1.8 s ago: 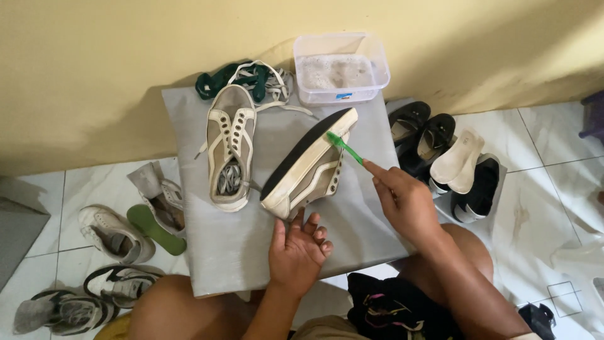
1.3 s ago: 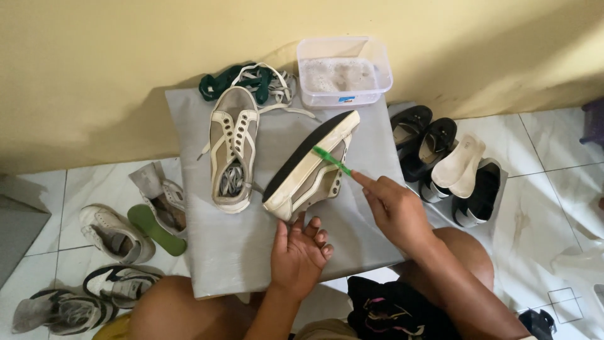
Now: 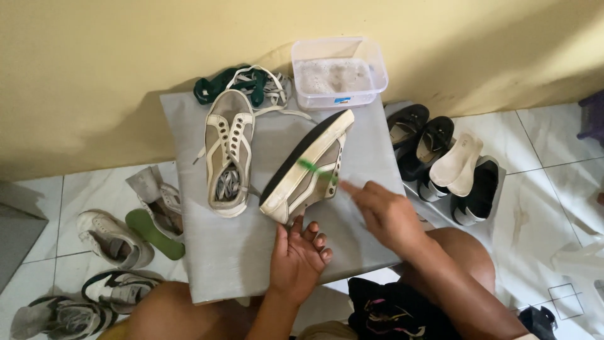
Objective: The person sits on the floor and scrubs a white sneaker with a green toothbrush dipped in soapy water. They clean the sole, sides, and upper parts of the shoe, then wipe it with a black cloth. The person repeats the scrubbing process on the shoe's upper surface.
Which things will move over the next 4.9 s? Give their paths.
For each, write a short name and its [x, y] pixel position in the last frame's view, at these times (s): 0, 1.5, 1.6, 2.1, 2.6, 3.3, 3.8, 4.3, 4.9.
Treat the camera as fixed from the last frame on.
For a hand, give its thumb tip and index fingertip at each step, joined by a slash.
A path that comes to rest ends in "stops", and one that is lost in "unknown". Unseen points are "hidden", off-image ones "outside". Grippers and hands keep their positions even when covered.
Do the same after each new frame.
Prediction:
white and gray sneaker: [307, 167] [309, 168] [309, 167] [309, 166] [308, 167] [307, 166] [307, 167] [301, 167] [301, 139]
green toothbrush: [321, 173] [335, 158] [318, 175] [325, 167] [323, 171] [312, 178] [331, 163] [329, 173] [348, 169]
left hand: [278, 224]/[302, 212] [281, 223]/[305, 208] [281, 223]/[304, 209] [281, 223]/[305, 209] [281, 223]/[304, 210] [280, 223]/[303, 209] [280, 223]/[301, 211] [263, 215]/[295, 209] [240, 135]/[261, 136]
right hand: [363, 208]/[342, 183] [369, 190]/[353, 169] [358, 207]/[339, 187] [363, 200]/[345, 179] [361, 202]/[344, 180] [357, 212]/[335, 188] [367, 197]/[350, 175] [368, 204]/[350, 185] [387, 195]/[371, 184]

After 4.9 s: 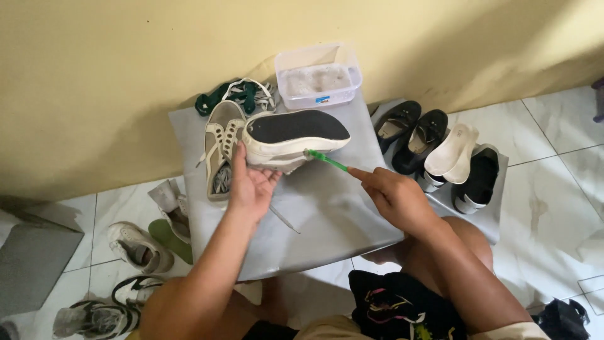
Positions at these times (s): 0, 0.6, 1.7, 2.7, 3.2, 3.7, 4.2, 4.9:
white and gray sneaker: [293, 140] [299, 152] [304, 163] [293, 160] stops
green toothbrush: [331, 161] [336, 171] [347, 161] [329, 80] [347, 93] [353, 94] [369, 89] [316, 159]
left hand: [237, 138]/[259, 141] [272, 149]/[270, 132] [283, 149]/[286, 144] [267, 154]/[255, 157] [269, 160]/[266, 136] [264, 161]/[272, 132] [278, 167]/[306, 148] [281, 163]/[291, 154]
right hand: [369, 183]/[353, 173] [375, 187]/[356, 175] [384, 180]/[367, 168] [343, 82]/[340, 84] [370, 102]/[357, 94] [375, 108]/[366, 99] [389, 114]/[377, 96] [340, 152]/[337, 152]

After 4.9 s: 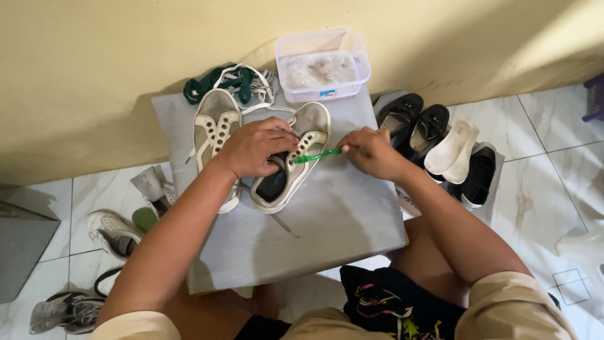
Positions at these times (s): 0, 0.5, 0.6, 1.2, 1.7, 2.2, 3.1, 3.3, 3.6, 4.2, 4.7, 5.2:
green toothbrush: [319, 156] [325, 148] [333, 137] [332, 141] [329, 140] [325, 146] [316, 160] [319, 149] [331, 140] [336, 138] [359, 65] [361, 72]
right hand: [345, 149]/[342, 149] [351, 144]/[350, 144] [359, 133]/[355, 136] [359, 138]/[358, 138] [358, 137]/[356, 138] [351, 142]/[351, 142] [340, 151]/[339, 153] [346, 143]/[346, 145] [356, 134]/[355, 137] [359, 135]/[360, 136] [376, 102]/[371, 93] [408, 75]/[395, 68]

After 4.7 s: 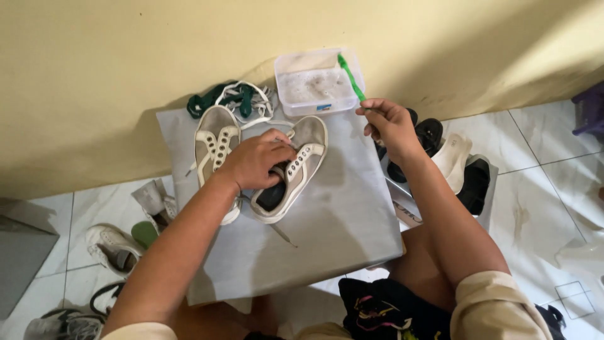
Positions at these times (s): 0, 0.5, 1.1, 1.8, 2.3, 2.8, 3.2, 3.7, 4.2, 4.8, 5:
black cloth with colorful print: [391, 311] [391, 311] [377, 312] [338, 223] [335, 221] [330, 231] [334, 231] [348, 219] [348, 222] [351, 222] [356, 223]
right hand: [369, 113]/[364, 105] [398, 88]/[386, 82] outside/[376, 313] [334, 168]/[323, 145] [303, 178]/[301, 175] [296, 188]/[298, 166] [298, 187]/[294, 173] [314, 154]/[312, 146] [313, 173]/[305, 163] [319, 161]/[316, 151] [324, 171]/[318, 154]

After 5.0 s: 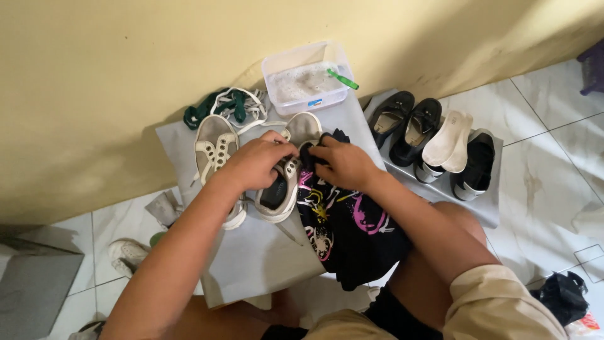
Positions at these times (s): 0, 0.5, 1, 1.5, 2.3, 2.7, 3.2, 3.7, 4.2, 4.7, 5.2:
black cloth with colorful print: [350, 215] [355, 216] [350, 218] [348, 217] [345, 214] [344, 219] [344, 220] [344, 217] [348, 228] [407, 299] outside
left hand: [271, 173]/[292, 155] [303, 156]/[296, 149] [298, 162]/[302, 149] [297, 164]/[304, 148] [299, 153]/[301, 152] [293, 152]/[301, 147] [293, 150]/[302, 149] [293, 151]/[301, 147] [294, 150]/[301, 145] [294, 152]/[299, 139] [293, 164]/[293, 137]
right hand: [319, 168]/[312, 153] [329, 161]/[329, 137] [321, 173]/[312, 153] [321, 177]/[308, 161] [315, 164]/[312, 149] [304, 184]/[298, 176] [307, 180]/[302, 174] [308, 178]/[301, 169] [322, 206]/[316, 193] [412, 306]/[408, 279] outside/[486, 334]

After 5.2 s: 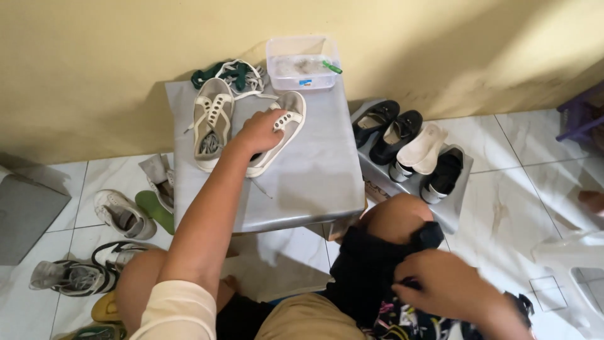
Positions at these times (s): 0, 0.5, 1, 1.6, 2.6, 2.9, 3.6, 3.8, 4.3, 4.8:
green toothbrush: [331, 67] [331, 67] [331, 67] [336, 75] [351, 79] [345, 78] [345, 71] [339, 79] [344, 70] [347, 75]
left hand: [278, 134]/[283, 113] [274, 143]/[289, 118] [271, 153]/[284, 120] [271, 167]/[278, 126] [270, 165]/[280, 129] [271, 163]/[281, 126] [271, 159]/[279, 121] stops
right hand: [403, 292]/[407, 290] [372, 321]/[367, 322] [349, 109]/[347, 81] [340, 88]/[338, 80] [377, 86]/[371, 88] [369, 90]/[366, 89] [370, 84]/[366, 85] [360, 91]/[357, 90] [365, 85]/[362, 86] [362, 86]/[364, 90]

